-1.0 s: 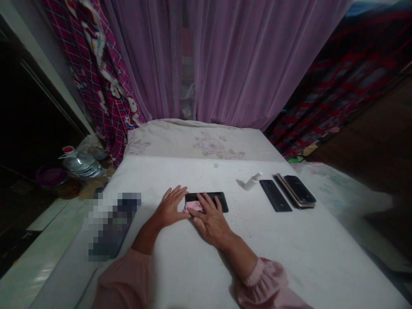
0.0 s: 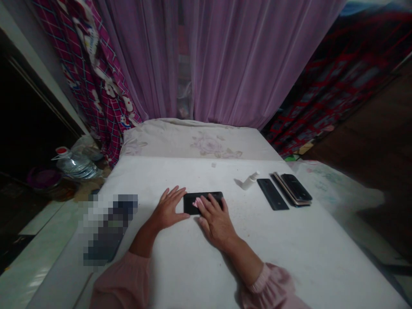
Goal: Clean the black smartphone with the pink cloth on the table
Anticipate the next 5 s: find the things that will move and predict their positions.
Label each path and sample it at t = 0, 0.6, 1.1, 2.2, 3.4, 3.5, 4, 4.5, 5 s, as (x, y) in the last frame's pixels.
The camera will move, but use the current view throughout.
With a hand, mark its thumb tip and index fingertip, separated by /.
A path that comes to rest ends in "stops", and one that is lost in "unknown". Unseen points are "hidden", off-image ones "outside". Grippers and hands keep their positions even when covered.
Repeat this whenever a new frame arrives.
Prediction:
glossy black smartphone: (203, 203) (205, 202) (205, 201) (206, 191) (214, 210) stops
small pink cloth: (198, 203) (191, 200) (194, 197) (217, 186) (220, 195) (212, 196) (226, 197) (227, 195) (231, 204)
left hand: (188, 215)/(187, 192) (187, 214)/(187, 192) (188, 213)/(188, 192) (188, 191)/(189, 192) (201, 220)/(198, 199) stops
right hand: (200, 216)/(196, 200) (191, 214)/(190, 197) (193, 211)/(193, 195) (223, 198)/(219, 182) (220, 203)/(217, 193) (212, 208)/(210, 196) (224, 206)/(223, 194) (226, 204)/(223, 193) (232, 216)/(230, 202)

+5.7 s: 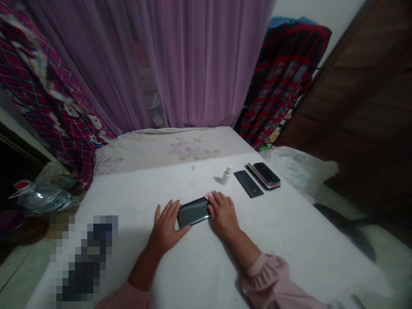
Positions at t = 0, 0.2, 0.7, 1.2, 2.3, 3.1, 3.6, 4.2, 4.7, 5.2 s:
small pink cloth: (209, 197) (210, 200) (200, 211) (210, 208) (193, 205) (195, 222) (205, 221) (206, 212) (187, 206) (181, 216)
right hand: (210, 207)/(208, 196) (213, 212)/(210, 199) (202, 226)/(200, 210) (210, 222)/(207, 208) (190, 218)/(188, 205) (197, 237)/(190, 222) (206, 236)/(198, 221) (205, 223)/(201, 209) (182, 215)/(180, 203) (179, 227)/(174, 219)

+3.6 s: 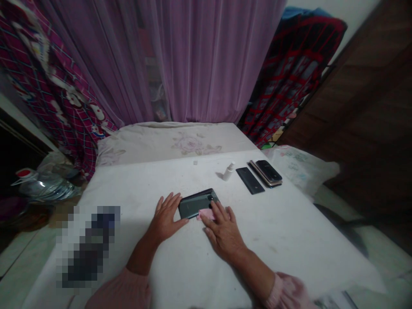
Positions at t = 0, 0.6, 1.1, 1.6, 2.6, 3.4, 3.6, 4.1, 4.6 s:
small pink cloth: (206, 215) (208, 206) (189, 199) (183, 209) (207, 202) (195, 195) (208, 192) (205, 195) (195, 210)
right hand: (207, 229)/(199, 214) (206, 217)/(203, 203) (184, 208)/(182, 196) (180, 219)/(176, 211) (206, 217)/(202, 201) (194, 203)/(193, 190) (207, 196)/(206, 186) (202, 204)/(202, 191) (191, 225)/(191, 205)

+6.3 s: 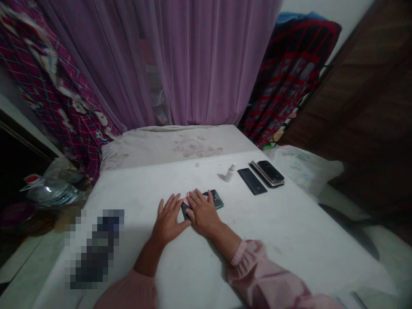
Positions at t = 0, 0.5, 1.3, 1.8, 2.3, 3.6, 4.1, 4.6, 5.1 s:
small pink cloth: (188, 199) (208, 210) (190, 204) (218, 201) (219, 203) (219, 212) (212, 200) (196, 204) (218, 205)
right hand: (186, 210)/(185, 197) (206, 228)/(206, 207) (188, 217)/(190, 199) (218, 213)/(218, 199) (219, 213)/(218, 200) (223, 222)/(218, 209) (215, 202)/(210, 198) (200, 206)/(196, 204) (222, 209)/(218, 200)

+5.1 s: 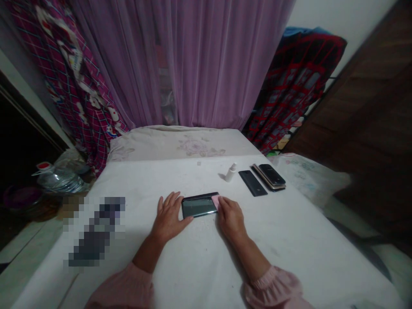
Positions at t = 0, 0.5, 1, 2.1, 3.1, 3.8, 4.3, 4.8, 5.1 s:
small pink cloth: (216, 202) (209, 213) (193, 215) (197, 204) (215, 204) (212, 199) (190, 207) (187, 203) (207, 206)
right hand: (221, 205)/(217, 197) (216, 220)/(209, 212) (197, 214)/(196, 215) (196, 217)/(196, 200) (212, 216)/(217, 200) (208, 210)/(212, 195) (190, 223)/(189, 204) (184, 219)/(186, 201) (206, 221)/(205, 203)

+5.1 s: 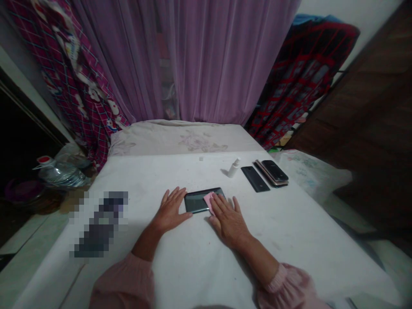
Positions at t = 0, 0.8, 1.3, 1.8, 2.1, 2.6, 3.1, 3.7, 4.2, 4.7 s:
small pink cloth: (210, 201) (205, 192) (210, 191) (210, 194) (209, 195) stops
blue smartphone with colorful screen: (102, 224) (102, 224) (102, 224) (102, 224) (99, 226) (96, 223) (84, 219) (93, 217) (93, 220) (99, 225)
left hand: (189, 213)/(188, 192) (189, 212)/(188, 192) (189, 212)/(187, 192) (190, 213)/(187, 193) (139, 212)/(125, 200) (111, 218)/(91, 211) (78, 212)/(93, 204) (88, 205)/(103, 201) (106, 205)/(106, 204) (130, 213)/(115, 205)
right hand: (208, 216)/(207, 198) (204, 205)/(203, 190) (209, 201)/(210, 188) (211, 206)/(210, 192) stops

